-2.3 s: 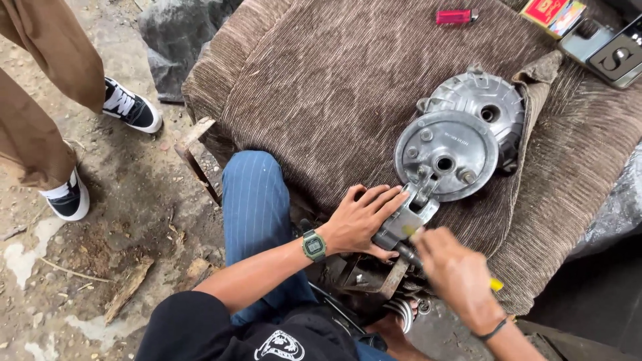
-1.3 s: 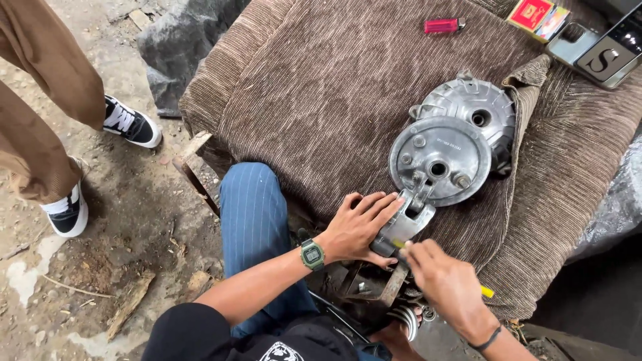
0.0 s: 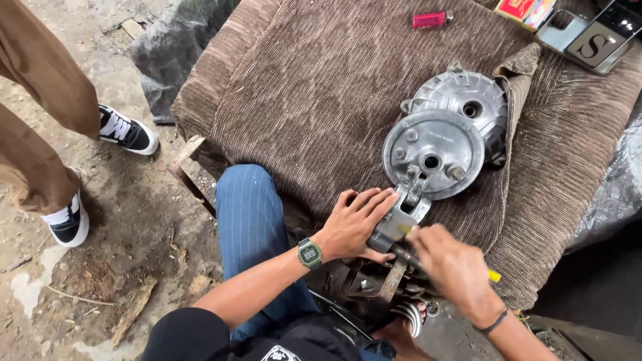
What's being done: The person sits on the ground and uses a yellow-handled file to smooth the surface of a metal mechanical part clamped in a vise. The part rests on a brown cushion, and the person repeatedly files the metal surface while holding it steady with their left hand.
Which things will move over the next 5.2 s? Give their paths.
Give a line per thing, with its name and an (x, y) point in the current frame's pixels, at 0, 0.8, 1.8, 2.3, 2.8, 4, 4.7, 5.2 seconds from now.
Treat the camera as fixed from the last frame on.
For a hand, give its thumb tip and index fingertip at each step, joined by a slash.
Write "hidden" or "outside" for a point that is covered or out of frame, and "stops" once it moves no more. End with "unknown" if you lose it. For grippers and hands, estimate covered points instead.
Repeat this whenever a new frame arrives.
right hand: (413, 238)/(421, 235) (431, 232)/(430, 221) (407, 246)/(411, 237) (406, 246)/(412, 239) (407, 246)/(414, 240) (408, 234)/(415, 233) (417, 237)/(421, 240) (419, 233)/(426, 231)

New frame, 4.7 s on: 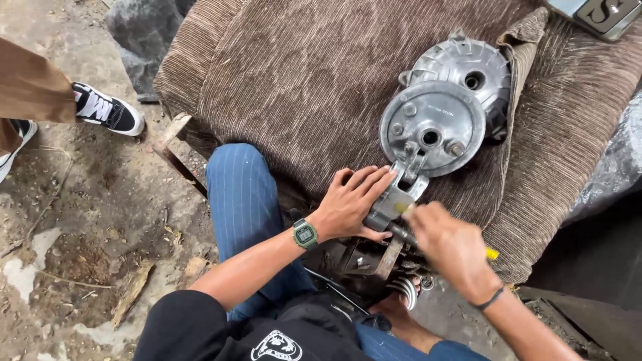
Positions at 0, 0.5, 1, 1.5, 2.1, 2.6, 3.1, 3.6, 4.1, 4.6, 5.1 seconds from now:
yellow-handled file: (446, 231) (454, 226) (454, 225) (453, 222) (434, 238) (441, 233) (450, 229) (456, 222) (451, 228) (443, 238) (437, 237)
right hand: (417, 218)/(421, 220) (419, 214)/(425, 212) (416, 212)/(424, 208) (417, 206)/(426, 201) (401, 226)/(407, 219) (404, 220)/(411, 212) (423, 214)/(417, 201) (422, 206)/(428, 203) (420, 216)/(420, 205) (415, 229)/(410, 219) (404, 224)/(409, 224)

